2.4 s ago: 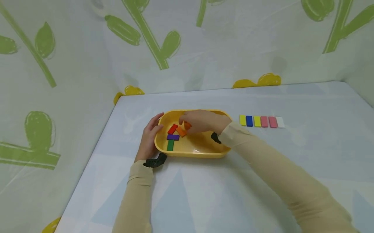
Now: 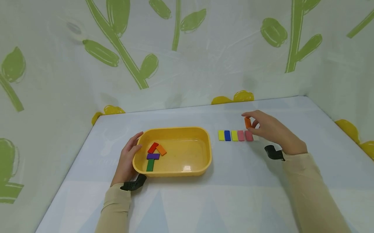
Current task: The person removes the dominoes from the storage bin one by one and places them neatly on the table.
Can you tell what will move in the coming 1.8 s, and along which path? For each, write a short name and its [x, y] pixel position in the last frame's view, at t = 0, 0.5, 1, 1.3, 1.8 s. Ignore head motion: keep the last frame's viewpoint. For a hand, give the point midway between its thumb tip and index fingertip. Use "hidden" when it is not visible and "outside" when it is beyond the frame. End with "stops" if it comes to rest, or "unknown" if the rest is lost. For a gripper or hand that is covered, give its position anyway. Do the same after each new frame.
orange domino: [248, 122] [259, 128] [262, 132] stops
right hand: [245, 124] [255, 128] [259, 132] [258, 132] [260, 130]

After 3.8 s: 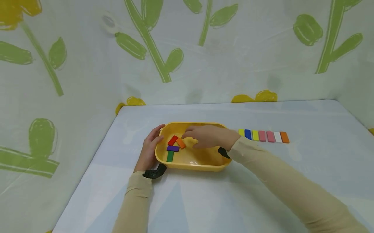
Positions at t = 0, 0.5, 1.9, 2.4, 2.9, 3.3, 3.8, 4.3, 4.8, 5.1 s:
orange domino: [181, 143] [180, 145] [187, 125] [204, 121] [223, 122] [234, 121] [236, 125] [237, 130] stops
right hand: [187, 144] [179, 148] [184, 130] [202, 124] [223, 124] [233, 124] [235, 127] [234, 131] stops

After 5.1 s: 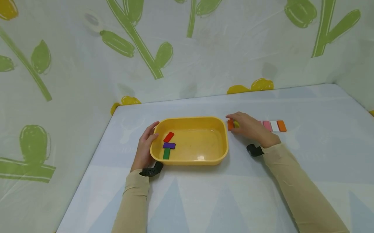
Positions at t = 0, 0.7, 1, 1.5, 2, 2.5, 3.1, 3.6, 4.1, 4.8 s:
red domino: [169, 137] [169, 137] [169, 137] [169, 137] [169, 137] [169, 137] [167, 141] [174, 138] [180, 136] [189, 127]
right hand: [228, 125] [221, 115] [206, 124] [188, 135] [177, 139] [169, 143] [164, 148] [174, 142] [179, 140] [185, 132]

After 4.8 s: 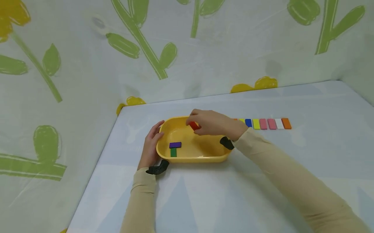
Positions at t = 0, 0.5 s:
red domino: [193, 126] [214, 119]
right hand: [190, 131] [209, 124]

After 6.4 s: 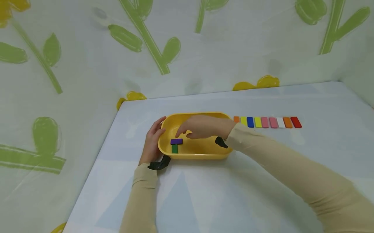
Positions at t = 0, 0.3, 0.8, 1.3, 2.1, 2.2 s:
purple domino: [176, 141] [176, 141] [178, 144] [180, 133] [208, 113] [216, 112]
right hand: [181, 138] [176, 142] [176, 147] [177, 135] [207, 117] [212, 116]

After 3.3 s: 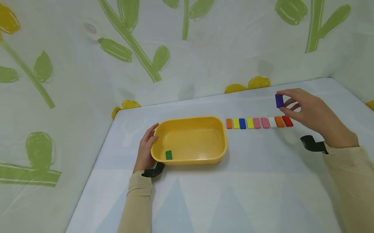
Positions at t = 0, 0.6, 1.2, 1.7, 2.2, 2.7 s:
purple domino: [279, 101] [295, 109] [298, 118] [295, 119] stops
right hand: [281, 104] [293, 109] [295, 119] [295, 119] [297, 116] [288, 107]

